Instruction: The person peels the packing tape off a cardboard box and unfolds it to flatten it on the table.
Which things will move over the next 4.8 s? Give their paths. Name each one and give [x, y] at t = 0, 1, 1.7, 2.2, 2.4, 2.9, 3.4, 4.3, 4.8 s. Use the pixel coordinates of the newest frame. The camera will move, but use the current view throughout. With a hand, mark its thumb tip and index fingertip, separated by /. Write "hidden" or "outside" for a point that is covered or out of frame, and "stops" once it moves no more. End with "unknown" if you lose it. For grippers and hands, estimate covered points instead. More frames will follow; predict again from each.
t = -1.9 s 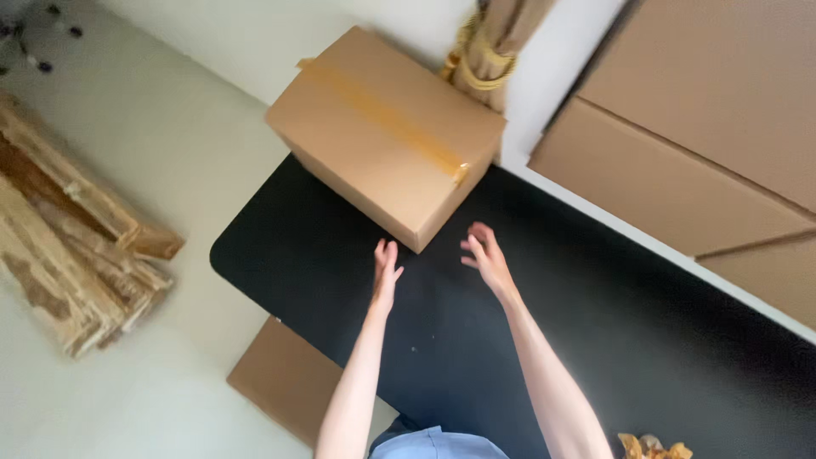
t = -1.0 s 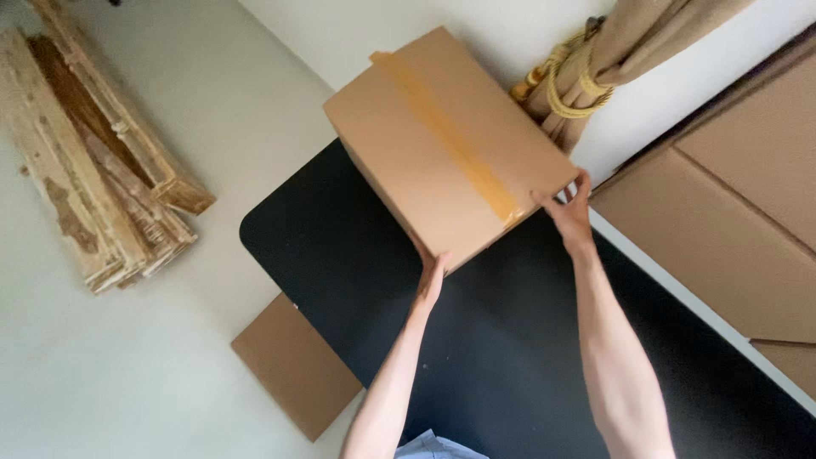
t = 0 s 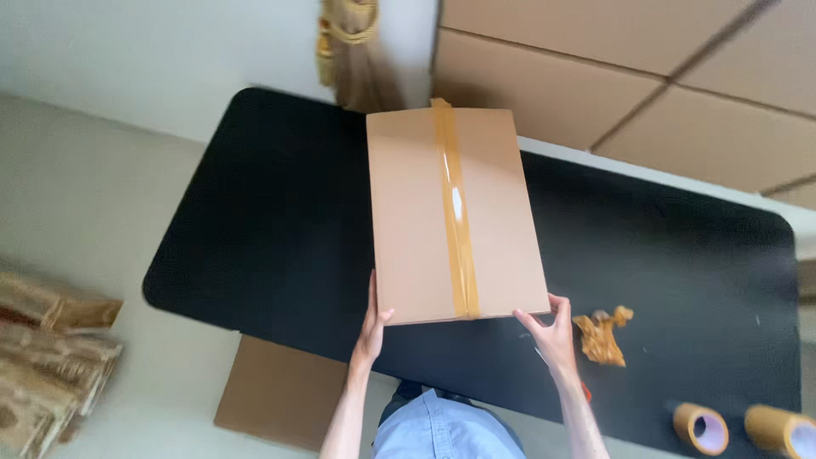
cardboard box: [456, 214] [489, 220] [514, 230] [501, 219] [501, 211] [502, 213] [530, 214] stops
strip of brown packing tape: [455, 210] [455, 210] [455, 210] [455, 210] [455, 210] [455, 210] [455, 210] [468, 304] [468, 313]
left hand: [392, 306]/[373, 270] [396, 289]/[393, 256] [436, 302]/[408, 254] [394, 273]/[394, 262] [392, 267]/[395, 254] [385, 261]/[392, 261] [449, 297]/[425, 247] [490, 296]/[491, 273] [492, 295]/[492, 274]
right hand: [515, 313]/[545, 298] [544, 289]/[553, 291] [531, 341]/[561, 311] [510, 340]/[542, 308] [515, 326]/[550, 300] [526, 313]/[563, 293] [609, 326]/[626, 309] [510, 306]/[508, 304] [510, 310]/[506, 309]

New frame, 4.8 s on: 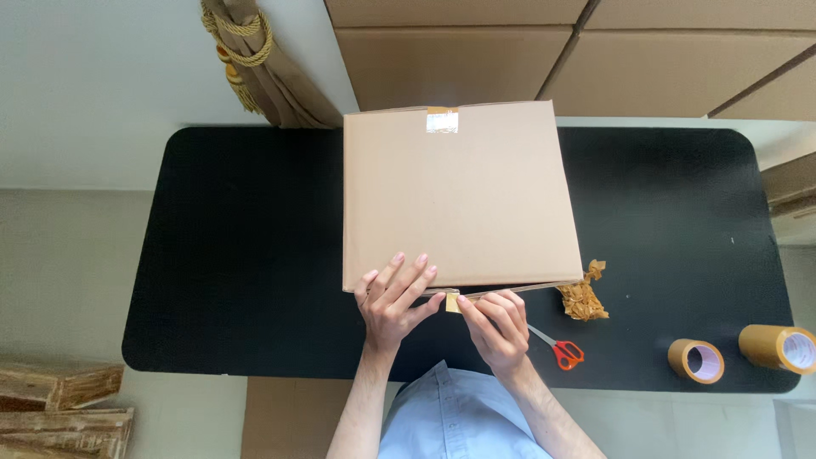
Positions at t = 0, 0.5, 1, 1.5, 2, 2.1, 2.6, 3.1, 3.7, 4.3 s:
cardboard box: [456, 199] [457, 199] [457, 197] [456, 196] [456, 195] [455, 196] [453, 191] [456, 189] [452, 196] [459, 251]
strip of brown packing tape: [453, 302] [454, 298] [458, 301] [462, 307] [472, 309] [473, 309] [472, 309] [499, 299] [498, 296] [528, 262]
left hand: [444, 291]/[438, 271] [445, 292]/[438, 271] [445, 289]/[438, 270] [445, 288]/[438, 267] [469, 290]/[432, 262] [467, 288]/[432, 264] [466, 280]/[431, 258] [435, 282]/[416, 267] [392, 291]/[365, 268] [393, 264]/[357, 251]
right hand: [464, 303]/[457, 304] [464, 302]/[457, 302] [467, 305]/[461, 307] [469, 312]/[461, 315] [471, 318]/[465, 313] [470, 322]/[465, 318] [464, 335]/[472, 330] [500, 310]/[524, 297] [509, 294]/[511, 291] [532, 245]/[534, 239]

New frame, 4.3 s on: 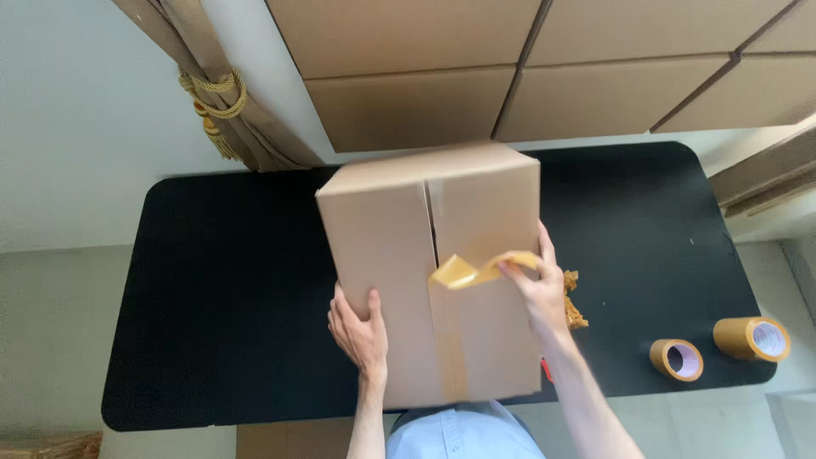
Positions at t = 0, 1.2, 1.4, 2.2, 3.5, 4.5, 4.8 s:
cardboard box: [433, 274] [429, 251] [430, 250] [432, 248] [432, 246] stops
strip of brown packing tape: [474, 272] [432, 261] [435, 265] [437, 280] [447, 316] [442, 348] [440, 352]
left hand: [373, 293]/[338, 284] [387, 234]/[356, 220] [387, 233]/[356, 219] [413, 270]/[398, 247] [413, 268]/[396, 245] [415, 302]/[406, 282] [409, 299]/[399, 280]
right hand: [499, 262]/[501, 256] [440, 266]/[434, 252] [430, 251]/[456, 223] [429, 247]/[438, 255] [438, 317]/[446, 306] [450, 354]/[446, 340] [447, 366]/[440, 358]

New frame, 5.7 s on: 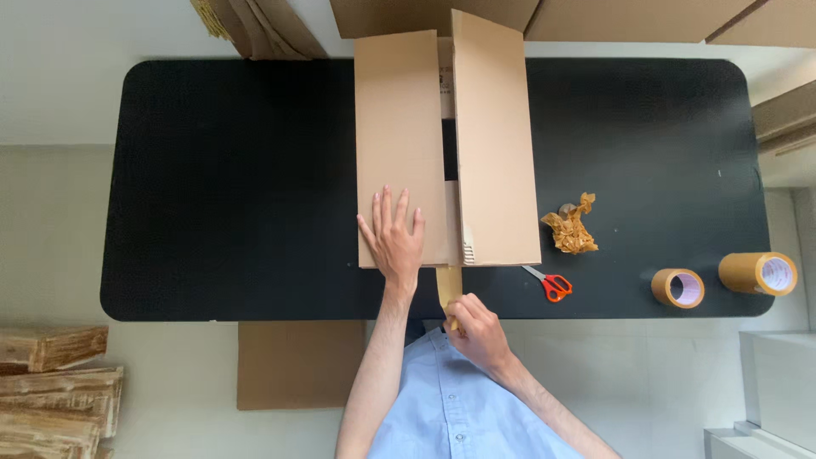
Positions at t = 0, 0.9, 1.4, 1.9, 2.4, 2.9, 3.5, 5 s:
strip of brown packing tape: [450, 296] [561, 278] [578, 244] hidden hidden hidden hidden hidden
crumpled wad of brown tape: [570, 227] [570, 227] [574, 226] [575, 232] [571, 239] [571, 237] [562, 234] [563, 247]
left hand: [418, 211]/[408, 192] [411, 223]/[400, 198] [428, 221]/[413, 200] [469, 235]/[435, 194] [463, 232]/[437, 190] [462, 232]/[436, 191] [463, 232]/[440, 192] [455, 225]/[443, 191]
right hand: [454, 317]/[450, 320] [581, 275]/[588, 275] [568, 245]/[584, 237] [592, 245]/[584, 238] [569, 249]/[573, 247] [575, 245]/[574, 241] [574, 245]/[566, 248] [458, 278]/[483, 213]

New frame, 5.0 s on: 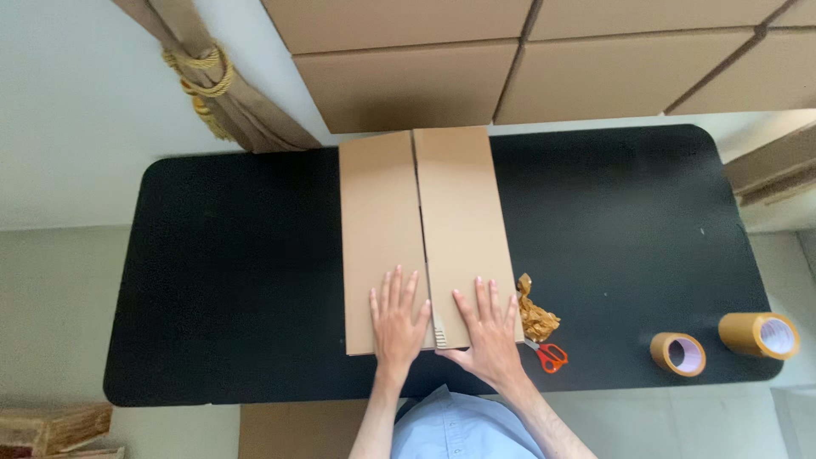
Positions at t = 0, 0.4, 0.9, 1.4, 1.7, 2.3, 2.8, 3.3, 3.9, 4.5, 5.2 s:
cardboard box: [427, 240] [429, 238] [432, 236] [433, 233] [429, 250] [417, 266] [413, 202] [415, 189] stops
strip of brown packing tape: hidden hidden hidden [431, 367] [431, 367] [431, 367] [431, 367] [431, 367] [418, 262] [415, 268] [417, 275]
left hand: [429, 303]/[415, 271] [428, 308]/[410, 274] [352, 352]/[352, 331] [365, 341]/[347, 308] [362, 341]/[325, 300] [347, 312]/[300, 258] [351, 243]/[314, 211] [353, 207]/[321, 186] [351, 220]/[357, 199] [365, 228]/[363, 200] [396, 259]/[390, 233]
right hand: [436, 354]/[455, 291] [445, 355]/[459, 291] [514, 336]/[520, 306] [536, 301]/[530, 275] [525, 311]/[532, 272] [523, 306]/[534, 245] [504, 235]/[524, 196] [499, 199]/[516, 176] [416, 239]/[410, 222] [411, 244]/[406, 239] [427, 261]/[423, 255]

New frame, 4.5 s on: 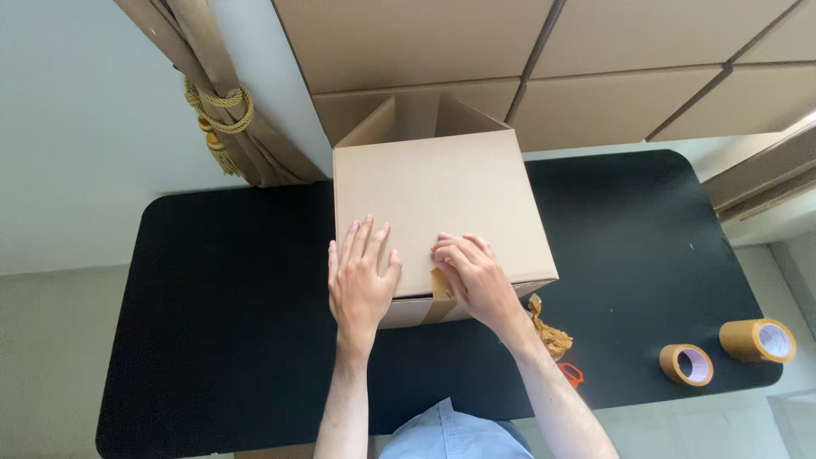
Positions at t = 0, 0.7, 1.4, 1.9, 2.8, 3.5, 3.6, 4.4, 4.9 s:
strip of brown packing tape: [441, 291] [441, 298] [450, 297] [453, 312] [453, 317] [460, 332] [459, 335] [463, 316] [471, 301]
left hand: [394, 253]/[389, 226] [427, 281]/[416, 257] [434, 295]/[439, 262] [432, 297]/[433, 263] [434, 296]/[434, 262] [431, 298]/[432, 264] [431, 293]/[431, 260] [415, 303]/[395, 289] [391, 317]/[358, 301]
right hand: [438, 267]/[432, 262] [451, 283]/[448, 277] [465, 288]/[447, 283] [460, 312]/[458, 307] [458, 319]/[451, 321] [475, 339]/[464, 335] [469, 348]/[461, 341] [474, 322]/[476, 321] [486, 304]/[489, 301]

